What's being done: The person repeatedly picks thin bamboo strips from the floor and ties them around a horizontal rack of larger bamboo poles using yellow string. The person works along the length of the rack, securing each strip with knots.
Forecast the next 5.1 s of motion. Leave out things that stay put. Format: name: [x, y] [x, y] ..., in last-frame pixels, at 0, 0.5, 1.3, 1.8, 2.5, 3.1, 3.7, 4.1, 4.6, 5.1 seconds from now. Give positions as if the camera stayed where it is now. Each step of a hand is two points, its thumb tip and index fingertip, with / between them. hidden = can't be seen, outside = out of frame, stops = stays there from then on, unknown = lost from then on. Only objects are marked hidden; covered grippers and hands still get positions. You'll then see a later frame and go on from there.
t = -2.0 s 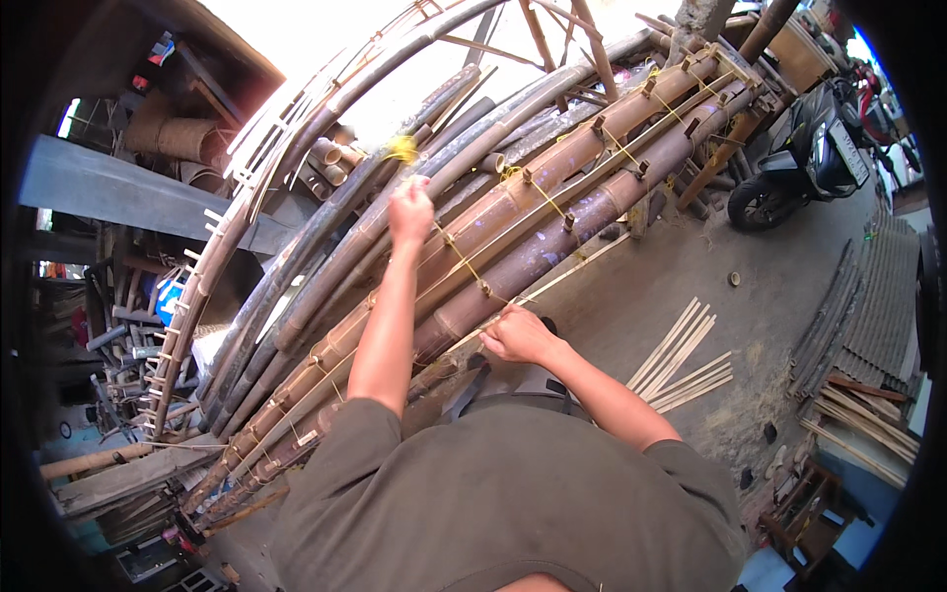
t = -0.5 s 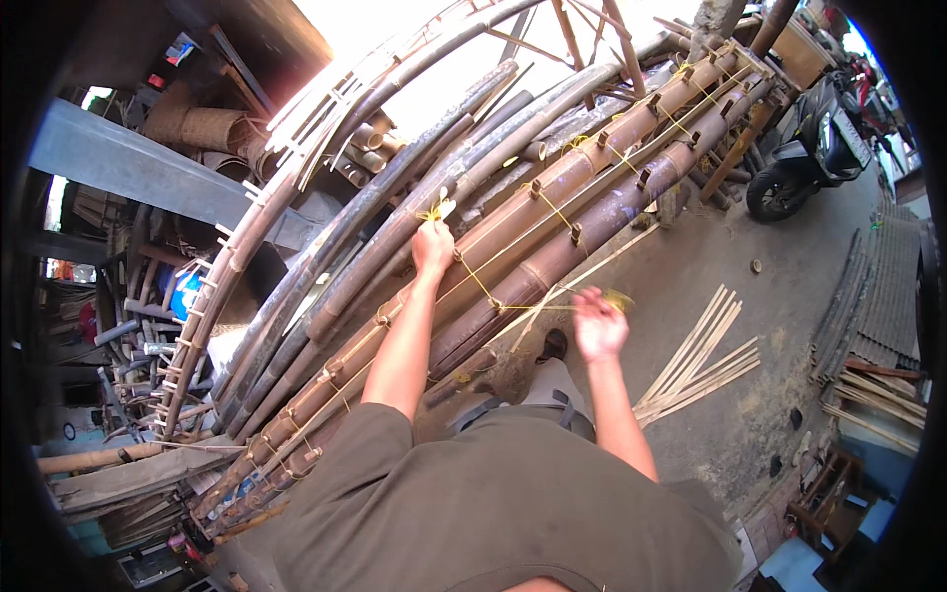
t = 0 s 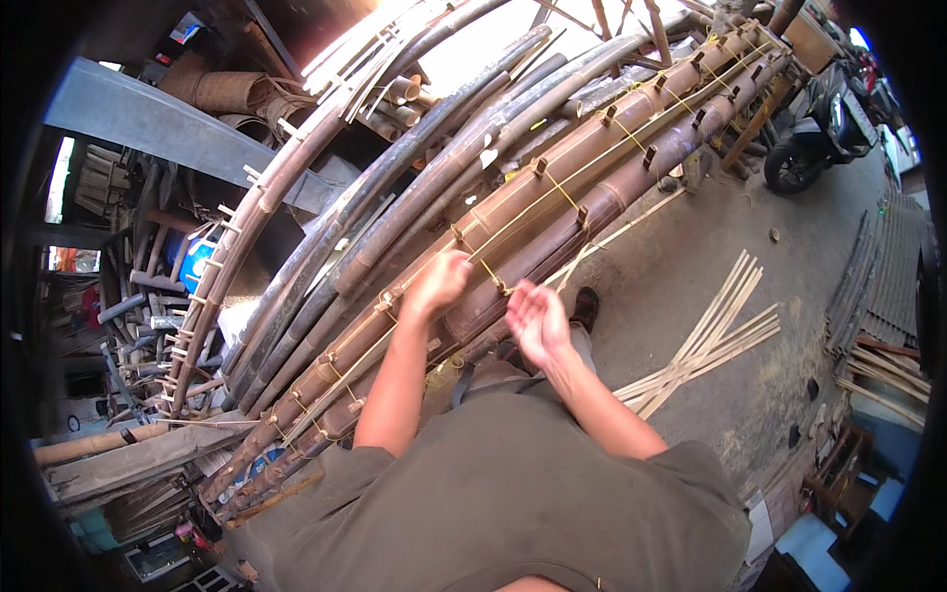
yellow string: [482, 263] [455, 238] [481, 260] stops
yellow string: hidden hidden [415, 326] [415, 322] [389, 313] [403, 324] [367, 365] hidden hidden hidden
yellow string: hidden hidden hidden [343, 377] [343, 377] [343, 377] [343, 377] [317, 354] [344, 381] [342, 382]
left hand: [470, 263]/[468, 257] [470, 250]/[472, 248] [410, 221]/[405, 215] [409, 323]/[405, 309] [402, 314]/[410, 311] [363, 260]/[371, 261] [363, 372]/[355, 358] [350, 363]/[357, 361] [322, 331]/[334, 331] [296, 363]/[298, 354]
right hand: [534, 292]/[524, 288] [427, 205]/[425, 223] [453, 388]/[463, 368] [411, 428]/[424, 391] [351, 299]/[375, 291] [426, 402]/[444, 402] [372, 389]/[363, 386] [309, 337]/[332, 323] [370, 429]/[385, 430] [345, 446]/[344, 439]

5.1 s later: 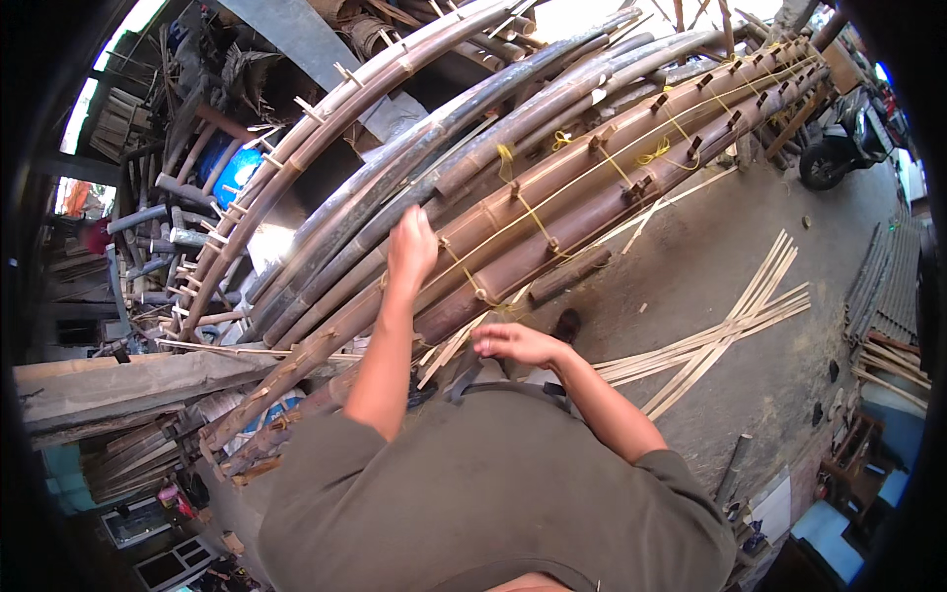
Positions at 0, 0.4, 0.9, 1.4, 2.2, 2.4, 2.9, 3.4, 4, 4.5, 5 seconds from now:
yellow string: [463, 268] [409, 299] [462, 278] [459, 267] [459, 267] [459, 267] [459, 267] [459, 267] [459, 267] hidden hidden
yellow string: hidden hidden hidden [402, 315] [376, 301] [383, 306] [365, 304] [396, 318] [401, 315] [445, 271] hidden
left hand: [434, 217]/[431, 213] [459, 265]/[454, 258] [440, 247]/[448, 251] [401, 222]/[398, 222] [402, 304]/[412, 307] [402, 304]/[410, 313] [401, 305]/[410, 310] [363, 240]/[373, 241] [359, 252]/[358, 259] [424, 216]/[418, 202] [583, 133]/[574, 121]
right hand: [494, 326]/[486, 322] [390, 253]/[413, 251] [459, 342]/[477, 345] [430, 383]/[429, 362] [316, 281]/[339, 271] [333, 290]/[323, 269] [346, 288]/[363, 293] [414, 385]/[431, 386] [559, 314]/[548, 325] [671, 164]/[671, 161] [698, 246]/[690, 248]

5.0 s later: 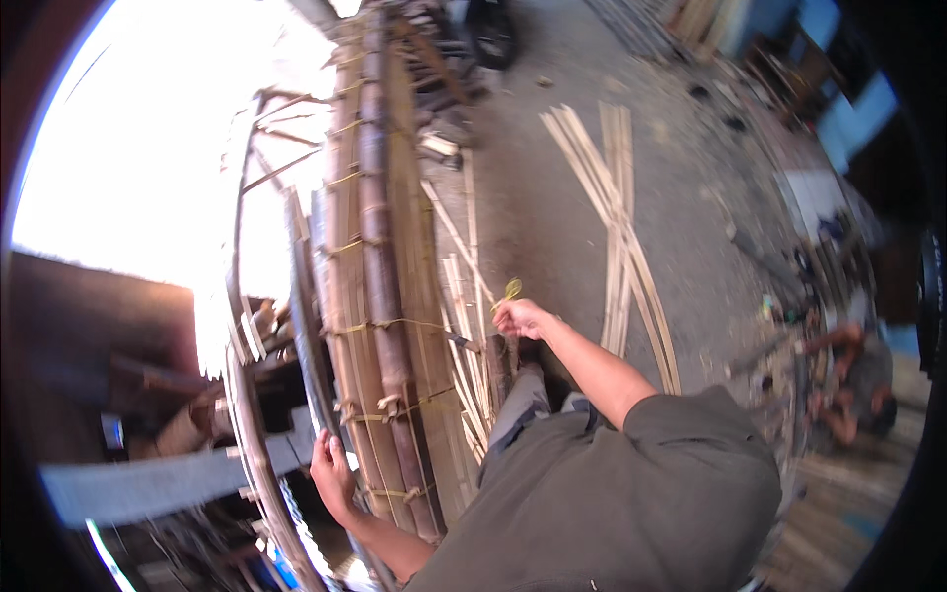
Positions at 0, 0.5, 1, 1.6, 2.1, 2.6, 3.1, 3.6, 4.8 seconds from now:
thin bamboo strip: hidden hidden [617, 240] [638, 159] [492, 38] [349, 201] [349, 164] [349, 91] [359, 66]
left hand: [338, 441]/[330, 432] [570, 287]/[568, 279] [618, 313]/[613, 304] [606, 316]/[600, 314] [506, 189]/[499, 186] [350, 384]/[370, 404] [314, 259]/[318, 273] [358, 46]/[350, 51] [364, 45]/[362, 49]
right hand: [503, 302]/[501, 312] [610, 303]/[611, 310] [618, 277]/[623, 280] [641, 205]/[643, 208] [491, 43]/[483, 44] [348, 234]/[351, 240] [475, 130]/[474, 138] [473, 50]/[473, 55] [384, 31]/[382, 37]

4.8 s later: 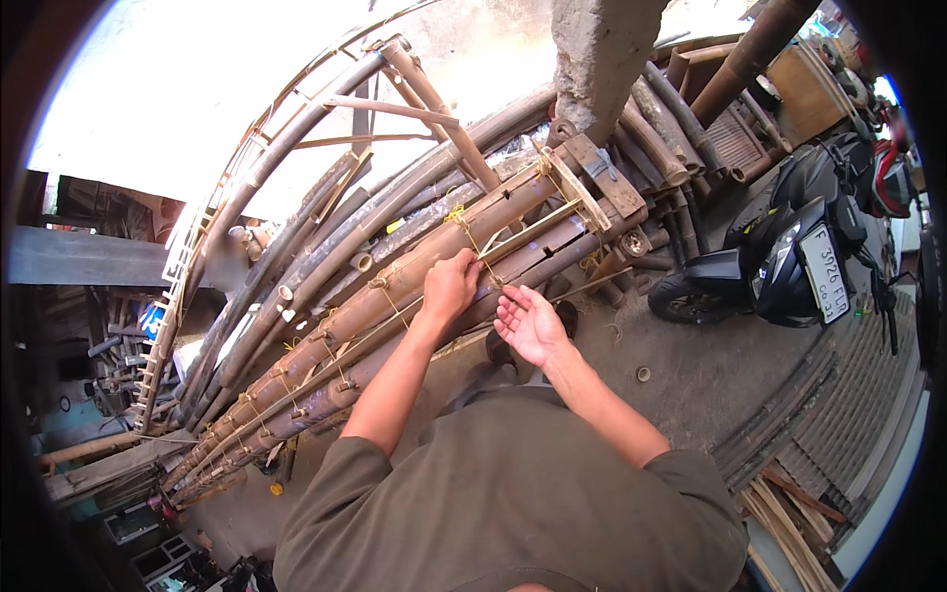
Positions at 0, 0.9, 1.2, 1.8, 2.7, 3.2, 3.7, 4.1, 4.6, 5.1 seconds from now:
thin bamboo strip: [397, 324] [398, 320] [398, 320] [464, 277] [450, 262] [450, 262] [450, 262] [376, 328] [385, 329] [385, 329]
yellow string: [476, 249] [487, 268] [480, 258] stops
yellow string: hidden hidden [551, 191] [579, 222] [570, 184] [570, 207] [563, 194] hidden hidden hidden
left hand: [480, 264]/[475, 262] [476, 249]/[479, 252] [444, 197]/[441, 198] [562, 227]/[554, 216] [503, 112]/[511, 121] [438, 137]/[446, 136] [404, 322]/[401, 311] [407, 308]/[411, 307] [368, 256]/[379, 258] [326, 308]/[328, 303]
right hand: [526, 289]/[511, 291] [492, 340]/[510, 344] [517, 347]/[527, 348] [623, 212]/[609, 211] [585, 275]/[587, 267] [692, 350]/[689, 344] [459, 328]/[439, 334] [359, 262]/[382, 252] [417, 389]/[437, 394] [360, 411]/[358, 407]

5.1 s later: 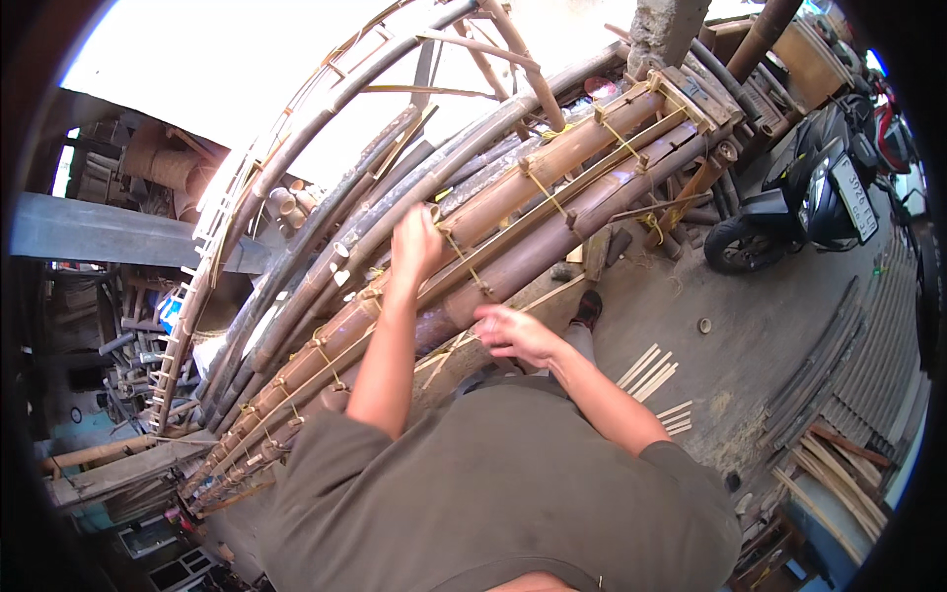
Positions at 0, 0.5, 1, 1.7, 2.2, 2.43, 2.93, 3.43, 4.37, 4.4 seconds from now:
thin bamboo strip: [444, 281] [407, 313] [317, 372] [317, 372] [317, 372] [317, 372] [317, 372] [349, 346] [381, 320] [381, 320]
yellow string: hidden hidden hidden hidden hidden [293, 417] [336, 369] [318, 360] [330, 367] [330, 367]
yellow string: hidden hidden hidden [361, 308] [396, 339] [386, 321] [396, 317] stops
left hand: [435, 214]/[432, 214] [467, 263]/[471, 258] [405, 178]/[415, 182] [396, 316]/[390, 309] [389, 315]/[396, 317] [342, 254]/[354, 257] [324, 321]/[326, 316] [341, 355]/[348, 353] [283, 348]/[285, 341] [277, 359]/[280, 352]
right hand: [484, 330]/[477, 329] [414, 212]/[440, 219] [467, 339]/[474, 338] [336, 333]/[341, 335] [396, 394]/[418, 394] [424, 366]/[431, 375] [408, 388]/[387, 398] [297, 326]/[316, 317] [323, 446]/[324, 440] [321, 445]/[321, 444]

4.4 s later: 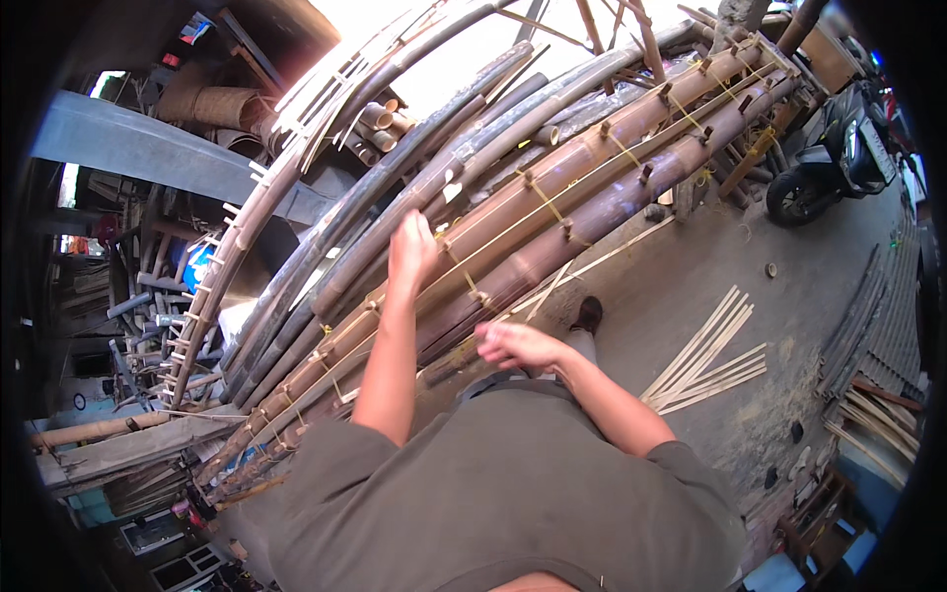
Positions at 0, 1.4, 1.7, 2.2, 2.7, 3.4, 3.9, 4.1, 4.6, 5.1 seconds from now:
yellow string: [468, 278] [459, 266] [457, 272] [434, 285] [434, 285] [434, 285] hidden hidden hidden hidden
yellow string: hidden hidden hidden [380, 332] [361, 339] [389, 323] [378, 333] stops
yellow string: hidden hidden hidden hidden hidden hidden [334, 374] [334, 374] [335, 354] [339, 376]
left hand: [428, 217]/[424, 215] [433, 217]/[448, 223] [428, 199]/[430, 198] [405, 322]/[396, 306] [385, 312]/[390, 311] [393, 258]/[385, 239] [226, 304]/[207, 298] [306, 355]/[306, 343] [344, 359]/[352, 354] [313, 349]/[324, 347]
right hand: [490, 332]/[479, 339] [468, 339]/[482, 330] [517, 315]/[509, 304] [382, 336]/[373, 346] [347, 361]/[375, 368] [407, 387]/[429, 389] [417, 403]/[411, 383] [366, 428]/[363, 413] [300, 343]/[320, 324] [337, 427]/[359, 427]

